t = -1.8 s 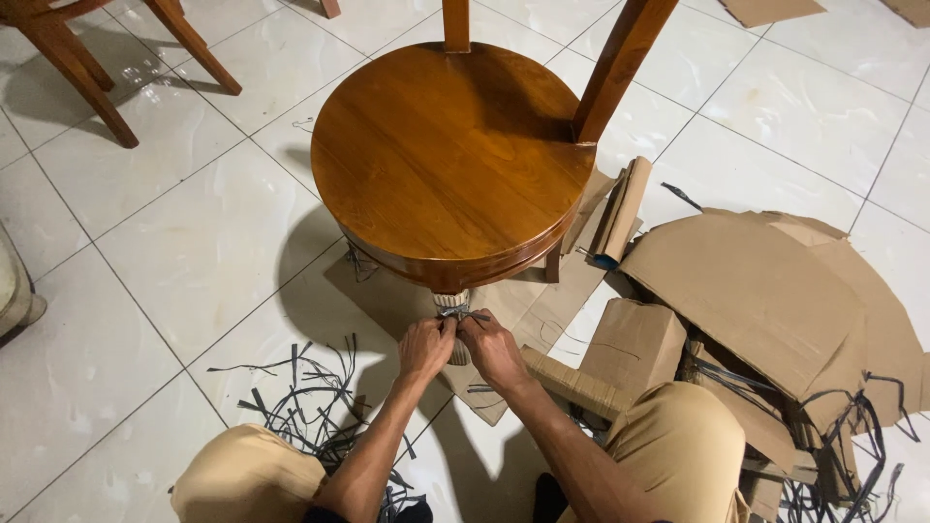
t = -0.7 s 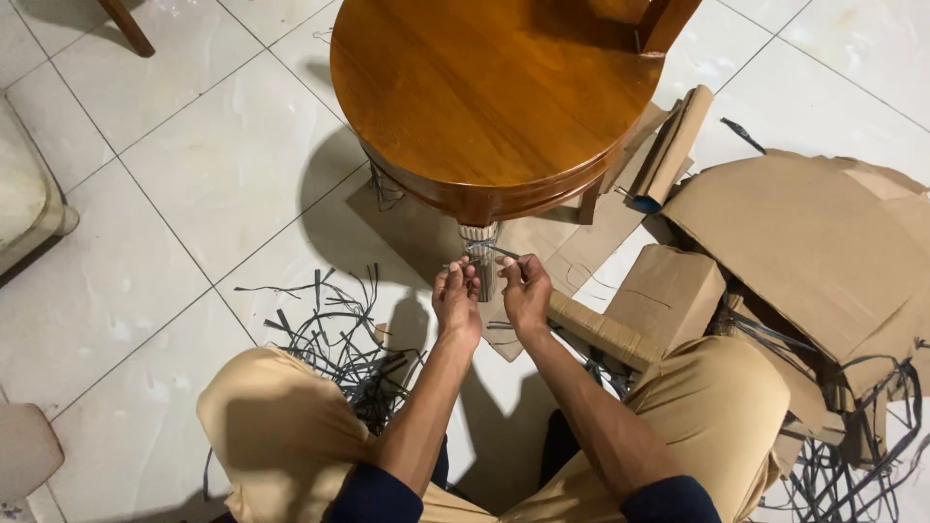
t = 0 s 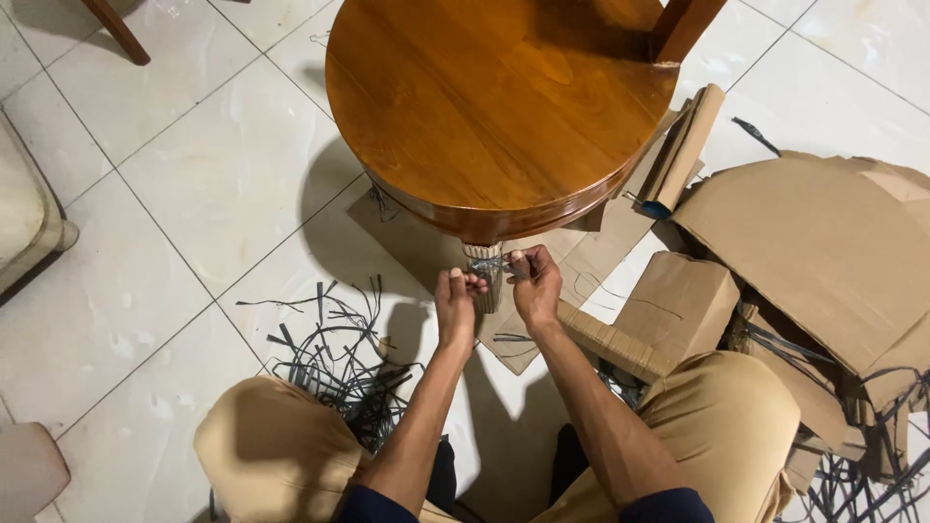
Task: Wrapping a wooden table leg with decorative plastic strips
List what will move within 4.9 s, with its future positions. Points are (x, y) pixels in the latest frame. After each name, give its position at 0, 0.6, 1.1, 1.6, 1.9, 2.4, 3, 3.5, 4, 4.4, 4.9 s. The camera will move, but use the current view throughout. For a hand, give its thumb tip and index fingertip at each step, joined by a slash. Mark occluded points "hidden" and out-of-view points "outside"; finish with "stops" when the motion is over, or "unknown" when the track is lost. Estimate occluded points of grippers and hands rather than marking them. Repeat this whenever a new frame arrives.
left hand: (454, 267)/(465, 274) (481, 276)/(477, 283) (481, 274)/(477, 278) (482, 274)/(482, 276) (485, 273)/(485, 273) (489, 271)/(490, 274) (497, 278)/(489, 272) (493, 281)/(487, 273) stops
right hand: (516, 252)/(515, 258) (514, 252)/(513, 258) (505, 277)/(504, 260) (499, 275)/(496, 270) (499, 281)/(495, 281) (495, 284)/(493, 289) (496, 289)/(494, 290) (502, 283)/(501, 285) (502, 281)/(499, 279) (494, 275)/(489, 275) (492, 279)/(484, 274)

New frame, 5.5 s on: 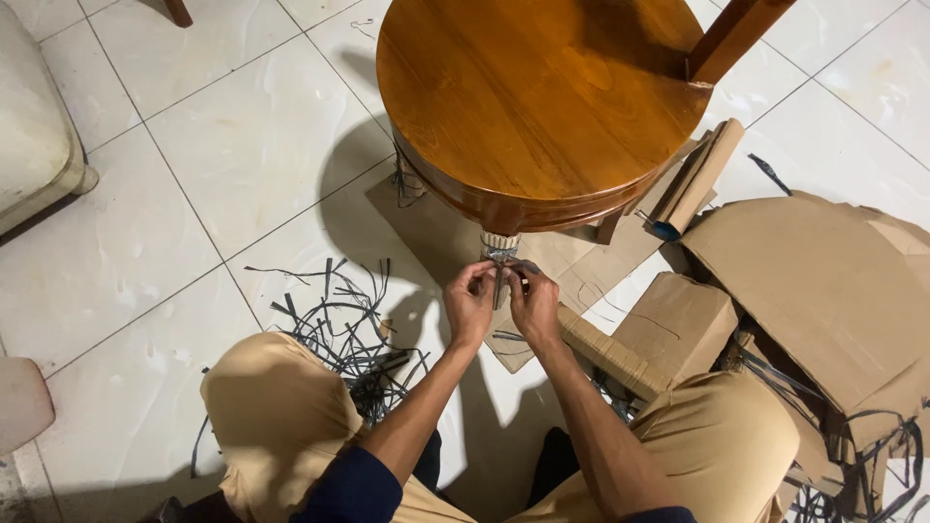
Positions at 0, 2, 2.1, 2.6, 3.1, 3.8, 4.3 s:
dark grey plastic strip: hidden hidden hidden (381, 294) (433, 294) (550, 273) (524, 271)
right hand: (507, 270)/(504, 270) (501, 334)/(502, 330) (500, 325)/(500, 318) (497, 349)/(492, 338) (519, 356)/(518, 347) (569, 292)/(559, 293) (528, 256)/(524, 259)

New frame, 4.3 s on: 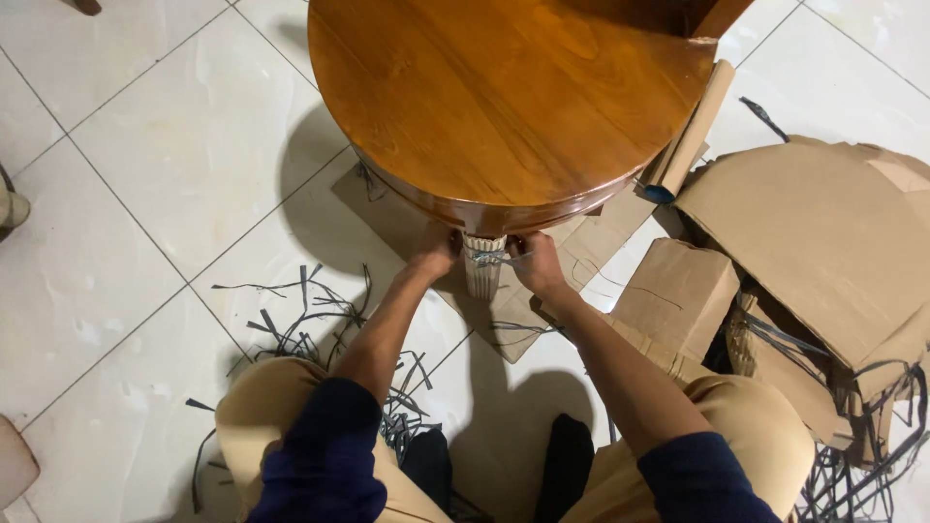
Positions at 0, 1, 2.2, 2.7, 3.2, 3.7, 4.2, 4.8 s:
dark grey plastic strip: (507, 257) (481, 282) (479, 277) (485, 277) (482, 275) (487, 271) (488, 277) (484, 263)
left hand: (453, 252)/(449, 254) (453, 285)/(456, 286) (474, 293)/(475, 294) (479, 289)/(478, 289) (478, 285)/(474, 271) (482, 263)/(481, 274) (456, 259)/(456, 260) (460, 258)/(461, 262)
right hand: (509, 244)/(505, 248) (505, 281)/(496, 274) (493, 282)/(485, 279) (489, 290)/(478, 285) (495, 287)/(490, 287) (499, 280)/(495, 282) (516, 256)/(509, 263) (515, 247)/(510, 249)

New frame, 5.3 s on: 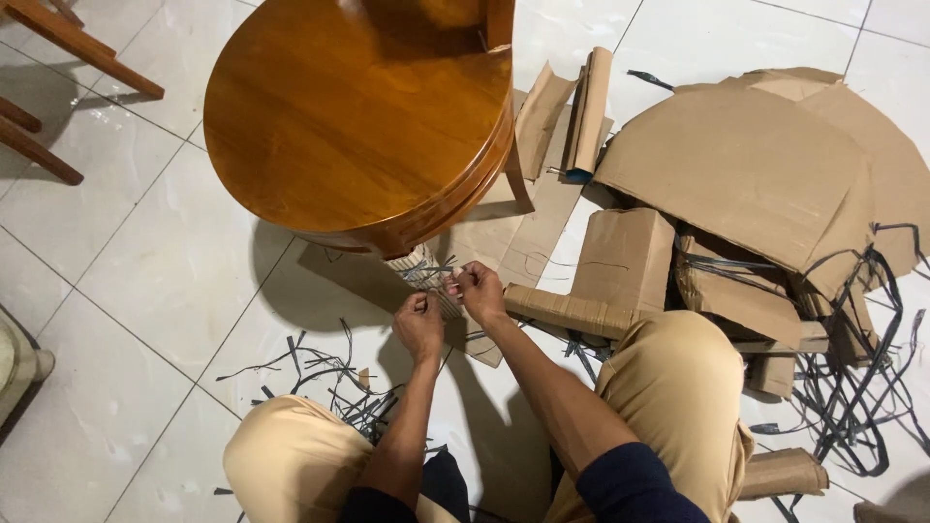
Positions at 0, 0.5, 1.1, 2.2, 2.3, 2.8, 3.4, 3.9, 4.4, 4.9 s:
dark grey plastic strip: (440, 289) (439, 290) (438, 294) (434, 306) (436, 307) (430, 299) (432, 300) (433, 302) (419, 301) (410, 303)
right hand: (456, 271)/(454, 275) (453, 285)/(451, 281) (447, 290)/(443, 290) (451, 301)/(445, 308) (449, 302)/(445, 310) (445, 293)/(445, 288) (447, 295)/(445, 294) (450, 297)/(446, 296) (447, 293)/(443, 291) (441, 290)/(437, 289)

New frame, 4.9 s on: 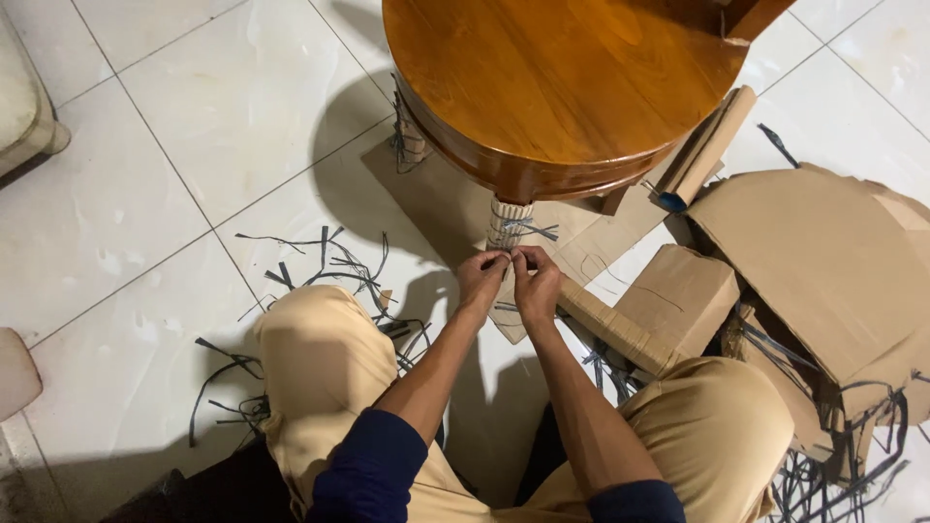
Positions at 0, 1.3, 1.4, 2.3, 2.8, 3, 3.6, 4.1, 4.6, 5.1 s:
dark grey plastic strip: hidden hidden hidden hidden hidden hidden hidden hidden (359, 270) (541, 317)
left hand: (511, 259)/(508, 255) (508, 257)/(507, 252) (507, 256)/(505, 254) (505, 252)/(502, 249) (514, 251)/(509, 252) (511, 251)/(507, 254) (424, 304)/(412, 295) (381, 274)/(368, 267) (386, 269)/(359, 258) (555, 361)/(559, 329)
right hand: (517, 253)/(512, 250) (518, 250)/(509, 253) (518, 250)/(509, 253) (530, 257)/(518, 260) (527, 268)/(515, 275) (524, 282)/(516, 290) (560, 318)/(559, 306) (517, 349)/(516, 337) (514, 341)/(511, 330) (544, 292)/(536, 289)

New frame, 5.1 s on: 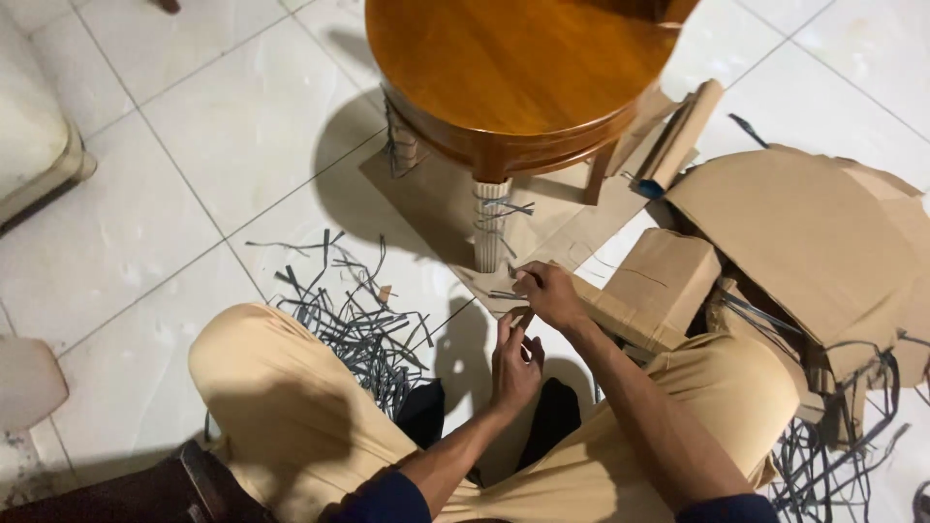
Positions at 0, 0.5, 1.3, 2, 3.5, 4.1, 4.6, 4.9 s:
dark grey plastic strip: (517, 298) (592, 228) (505, 275) (486, 278) (486, 272) stops
left hand: (532, 338)/(533, 307) (465, 260)/(454, 250) (470, 278)/(460, 278) (464, 271)/(472, 274) (488, 278)/(485, 281) (478, 265)/(478, 263) (480, 262)/(479, 277) (485, 269)/(488, 271)
right hand: (519, 275)/(513, 274) (599, 238)/(592, 242) (510, 251)/(510, 258) (511, 270)/(510, 269) (481, 270)/(476, 268) (486, 271)/(484, 271) (491, 261)/(487, 262) (492, 261)/(488, 263)

